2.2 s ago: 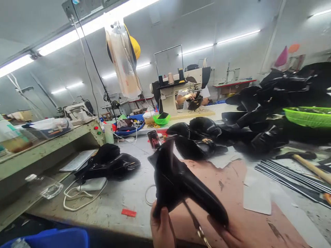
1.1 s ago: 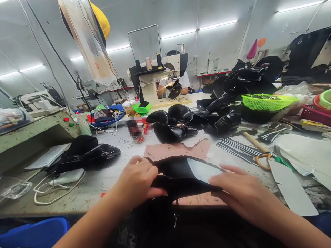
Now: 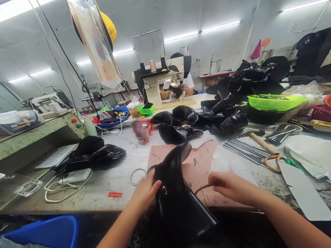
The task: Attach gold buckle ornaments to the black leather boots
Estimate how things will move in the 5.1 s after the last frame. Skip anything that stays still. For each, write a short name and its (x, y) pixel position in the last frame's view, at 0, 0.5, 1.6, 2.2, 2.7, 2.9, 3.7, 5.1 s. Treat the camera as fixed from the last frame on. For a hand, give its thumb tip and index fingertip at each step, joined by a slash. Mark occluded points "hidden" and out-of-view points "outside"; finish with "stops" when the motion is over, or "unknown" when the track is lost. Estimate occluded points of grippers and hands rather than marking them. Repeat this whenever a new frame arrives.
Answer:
black leather boot upper with gold buckle strap: (177, 193) (178, 195) (176, 192) (174, 188) (176, 186) (177, 186) (179, 184) (183, 181)
left hand: (159, 179)/(161, 175) (137, 209)/(146, 205) (173, 218)/(175, 216) (171, 212)/(175, 208) (175, 216)/(177, 200) (181, 222)/(184, 207) (176, 207)/(179, 202) (185, 208)/(186, 200)
right hand: (216, 187)/(210, 186) (229, 190)/(217, 184) (197, 197)/(195, 197) (201, 196)/(197, 195) (186, 208)/(182, 204) (191, 213)/(186, 211) (183, 211)/(177, 202) (194, 215)/(183, 218)

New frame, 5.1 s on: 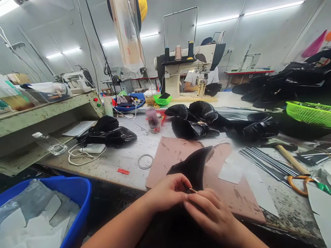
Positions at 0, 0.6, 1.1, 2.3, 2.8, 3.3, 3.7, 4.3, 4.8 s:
black leather boot upper with gold buckle strap: (191, 174) (191, 183) (192, 180) (193, 181) (195, 180) (195, 176) stops
left hand: (189, 198)/(191, 191) (181, 194)/(187, 196) (186, 202)/(191, 191) (185, 206)/(190, 202) (184, 208)/(191, 200) (187, 206)/(190, 198) (187, 206)/(190, 198) (184, 206)/(193, 196) (181, 199)/(187, 201)
right hand: (197, 206)/(185, 206) (202, 225)/(188, 220) unknown

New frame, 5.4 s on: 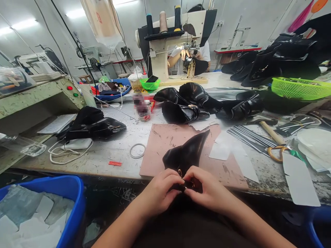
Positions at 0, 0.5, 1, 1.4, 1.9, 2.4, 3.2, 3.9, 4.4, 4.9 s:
left hand: (177, 190)/(185, 185) (177, 188)/(182, 182) (177, 186)/(181, 179) (184, 182)/(184, 175) (183, 181)/(184, 175) (180, 181)/(185, 176) (182, 182)/(187, 177) (180, 183)/(184, 172) (178, 182)/(182, 174) (179, 180)/(183, 177)
right hand: (188, 189)/(186, 185) (188, 189)/(185, 184) (181, 177)/(182, 183) (184, 171)/(189, 178) (184, 174)/(188, 177) (184, 174)/(189, 181) (185, 178)/(195, 172) (182, 174)/(183, 172) (182, 172)/(185, 168) (183, 177)/(182, 173)

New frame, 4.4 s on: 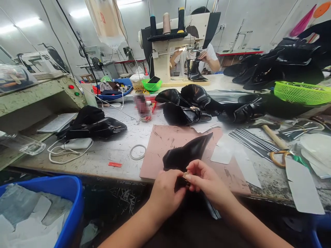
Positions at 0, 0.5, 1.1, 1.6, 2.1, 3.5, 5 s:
black leather boot upper with gold buckle strap: (186, 158) (186, 159) (187, 160) (188, 161) (187, 161) (190, 161) (193, 162)
left hand: (179, 186)/(184, 178) (181, 184)/(184, 181) (182, 178)/(183, 180) (187, 189)/(183, 183) (184, 190)/(182, 185) (176, 185)/(178, 188) (182, 186)/(182, 190)
right hand: (184, 175)/(187, 171) (185, 181)/(184, 177) (186, 182)/(184, 182) (187, 174)/(189, 179) (187, 176)/(189, 179) (188, 180)/(192, 183) (186, 185)/(189, 186)

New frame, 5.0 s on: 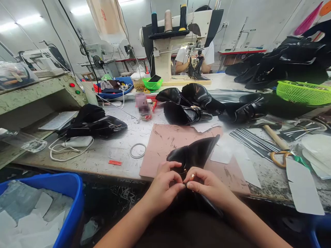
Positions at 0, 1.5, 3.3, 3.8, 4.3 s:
black leather boot upper with gold buckle strap: (192, 161) (192, 160) (165, 140) (167, 144) (168, 147)
left hand: (181, 184)/(181, 189) (186, 187)/(193, 183) (178, 154)/(184, 151) unknown
right hand: (186, 184)/(188, 185) (191, 164)/(193, 174) (186, 151)/(182, 135) (201, 148)/(199, 137) (226, 135)/(226, 137)

